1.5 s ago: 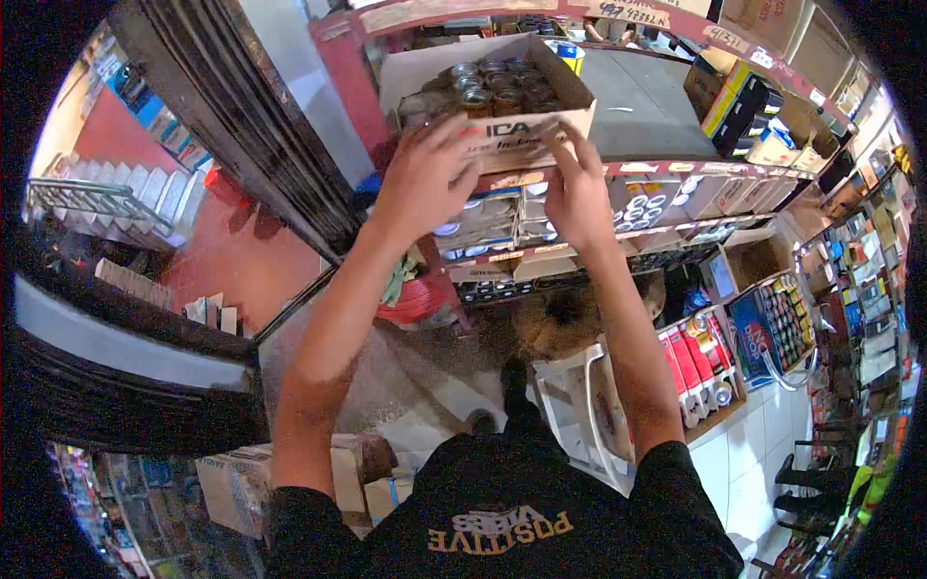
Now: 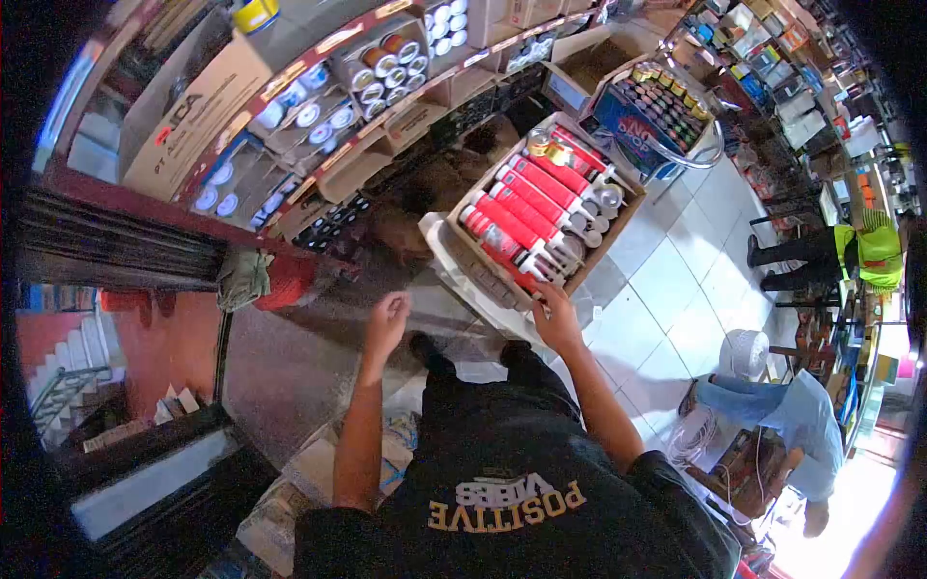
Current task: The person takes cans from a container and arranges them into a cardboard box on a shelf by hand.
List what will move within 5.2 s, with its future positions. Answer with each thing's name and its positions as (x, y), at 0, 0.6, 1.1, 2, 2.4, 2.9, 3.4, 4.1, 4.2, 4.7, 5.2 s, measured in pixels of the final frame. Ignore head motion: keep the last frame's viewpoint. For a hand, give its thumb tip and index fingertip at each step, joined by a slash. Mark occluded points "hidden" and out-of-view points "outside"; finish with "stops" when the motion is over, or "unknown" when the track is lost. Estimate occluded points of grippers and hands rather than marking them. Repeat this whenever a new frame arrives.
small yellow can with silver lid: (610, 197) (610, 197) (608, 198) (603, 211) (556, 235) (417, 221) (281, 196) (187, 100) (180, 85) (199, 78) (212, 86)
left hand: (406, 300)/(407, 296) (601, 229)/(596, 222) (615, 212)/(604, 181) (616, 221)/(608, 216) (572, 255)/(550, 240) (425, 233)/(403, 211) (275, 217)/(264, 194) (166, 127)/(147, 114) (158, 108)/(147, 97) (188, 92)/(180, 82) (184, 108)/(183, 96)
right hand: (538, 303)/(535, 286) (622, 237)/(625, 221) (611, 212)/(619, 190) (624, 219)/(618, 214) (582, 243)/(584, 231) (444, 230)/(437, 205) (290, 177)/(289, 175) (187, 85)/(189, 81) (182, 74)/(186, 68) (197, 56)/(191, 53) (213, 62)/(208, 63)

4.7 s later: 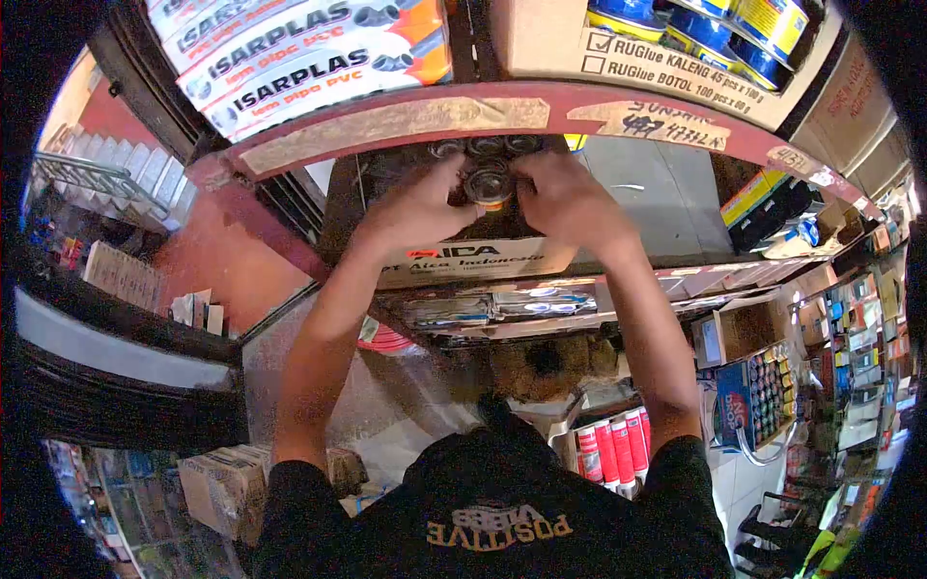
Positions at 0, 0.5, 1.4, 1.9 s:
small yellow can with silver lid: (490, 187) (493, 205) (500, 186) hidden
left hand: (476, 208)/(468, 173) (453, 211)/(456, 183) (470, 197)/(472, 178) (468, 205)/(470, 194)
right hand: (523, 187)/(514, 168) (528, 207)/(519, 194) (543, 208)/(533, 196) (597, 378)/(593, 358)

